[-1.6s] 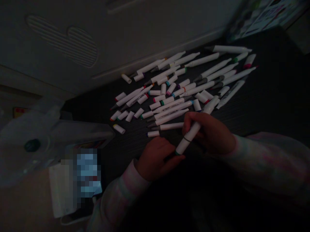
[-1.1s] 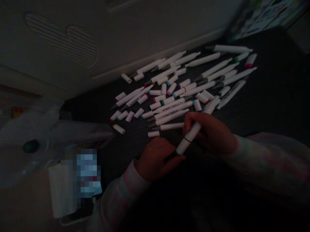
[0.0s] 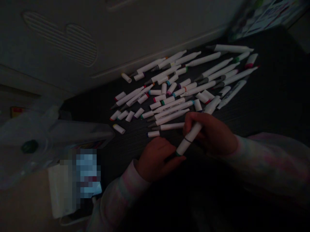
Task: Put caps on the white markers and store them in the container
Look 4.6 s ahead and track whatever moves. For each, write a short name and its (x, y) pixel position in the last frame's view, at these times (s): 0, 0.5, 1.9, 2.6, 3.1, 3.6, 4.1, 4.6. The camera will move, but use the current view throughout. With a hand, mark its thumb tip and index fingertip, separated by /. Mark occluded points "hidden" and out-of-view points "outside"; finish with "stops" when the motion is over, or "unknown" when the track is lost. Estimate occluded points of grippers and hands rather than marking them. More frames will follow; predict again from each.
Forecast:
white cap with green end: (183, 147) (183, 147) (181, 146) (185, 153) (186, 153) (186, 154) (188, 153) (183, 148)
left hand: (186, 159)/(176, 158) (186, 159)/(176, 158) (185, 159)/(174, 157) (190, 169)/(177, 161) (189, 169)/(179, 162) (190, 167)/(180, 163) (192, 167)/(178, 163) (186, 157)/(184, 146)
right hand: (189, 113)/(189, 132) (189, 113)/(188, 131) (189, 115)/(188, 132) (188, 121)/(192, 136) (187, 121)/(192, 136) (185, 122)/(193, 136) (188, 121)/(194, 134) (187, 121)/(190, 135)

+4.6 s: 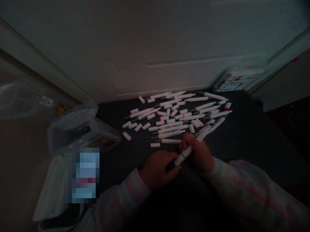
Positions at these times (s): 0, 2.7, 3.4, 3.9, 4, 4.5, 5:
white dual-tip marker: (197, 140) (178, 152) (192, 138) (196, 138) (196, 137) (204, 131) (201, 129)
white cap with green end: (179, 160) (165, 158) (176, 147) (169, 150) (169, 151) (161, 146) (158, 145)
left hand: (181, 168)/(179, 159) (162, 145)/(163, 134) (180, 149)/(177, 146) (172, 154)/(171, 148) (171, 154)/(170, 150) (163, 149)/(161, 143) (160, 147)/(161, 142)

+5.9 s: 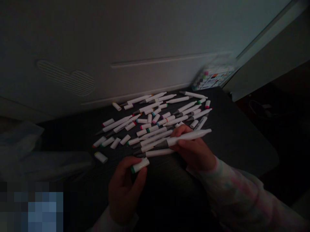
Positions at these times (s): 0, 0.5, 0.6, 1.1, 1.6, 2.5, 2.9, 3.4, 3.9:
white dual-tip marker: (185, 137) (182, 140) (183, 141) (183, 140) (181, 139) (183, 137) (184, 135) (192, 129) (190, 131)
white cap with green end: (140, 166) (142, 166) (142, 166) (119, 153) (122, 155) (126, 152) hidden hidden hidden
left hand: (141, 167)/(140, 162) (142, 169)/(140, 162) (143, 169)/(141, 162) (123, 155)/(122, 149) (125, 156)/(125, 149) (127, 154)/(127, 148) (130, 148)/(129, 142) (154, 126)/(154, 126) (154, 128)/(154, 125)
right hand: (178, 142)/(179, 137) (180, 142)/(179, 141) (179, 141)/(179, 140) (180, 139)/(178, 139) (178, 138)/(178, 139) (178, 138)/(177, 139) (178, 136)/(178, 137) (191, 127)/(193, 130) (190, 127)/(191, 128)

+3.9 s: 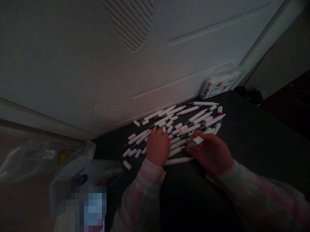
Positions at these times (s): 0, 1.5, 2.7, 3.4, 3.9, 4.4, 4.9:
white dual-tip marker: (200, 139) (200, 138) (197, 140) (197, 141) (198, 140) (197, 140) (208, 141)
white cap with teal end: hidden (162, 133) (137, 157) hidden hidden hidden (143, 159)
left hand: (169, 138)/(169, 136) (158, 132)/(162, 129) (139, 159)/(137, 154) (151, 154)/(151, 150) (151, 152)/(149, 149) (151, 155)/(154, 151) (151, 154)/(156, 151)
right hand: (199, 135)/(200, 136) (200, 134)/(202, 137) (198, 135)/(197, 138) (197, 136)/(197, 139) (198, 136)/(197, 137) (196, 136)/(197, 138) (206, 135)/(209, 140)

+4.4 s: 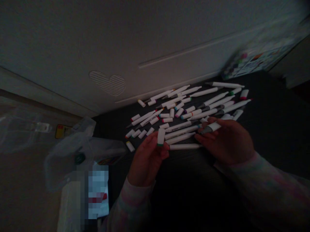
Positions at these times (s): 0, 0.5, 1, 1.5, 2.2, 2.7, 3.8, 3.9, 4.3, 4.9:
white dual-tip marker: (216, 126) (231, 128) (221, 129) (212, 127) (213, 129) (213, 129) (216, 142) (219, 141) (215, 135) (207, 136)
white cap with green end: (161, 138) (159, 134) (168, 140) (172, 144) (179, 149) (183, 151) (188, 159) (187, 158) (167, 147) (168, 148)
left hand: (158, 138)/(161, 134) (158, 137)/(163, 134) (169, 146)/(166, 138) (175, 148)/(170, 145) (179, 154)/(175, 151) (184, 157)/(180, 154) (195, 162)/(193, 153) (195, 163)/(193, 154) (173, 150)/(166, 144) (175, 149)/(169, 144)
right hand: (215, 121)/(216, 123) (229, 121)/(232, 127) (217, 121)/(224, 127) (205, 124)/(210, 129) (207, 126)/(213, 131) (207, 127)/(209, 131) (192, 149)/(192, 153) (198, 145)/(195, 151) (217, 125)/(211, 147) (198, 139)/(187, 138)

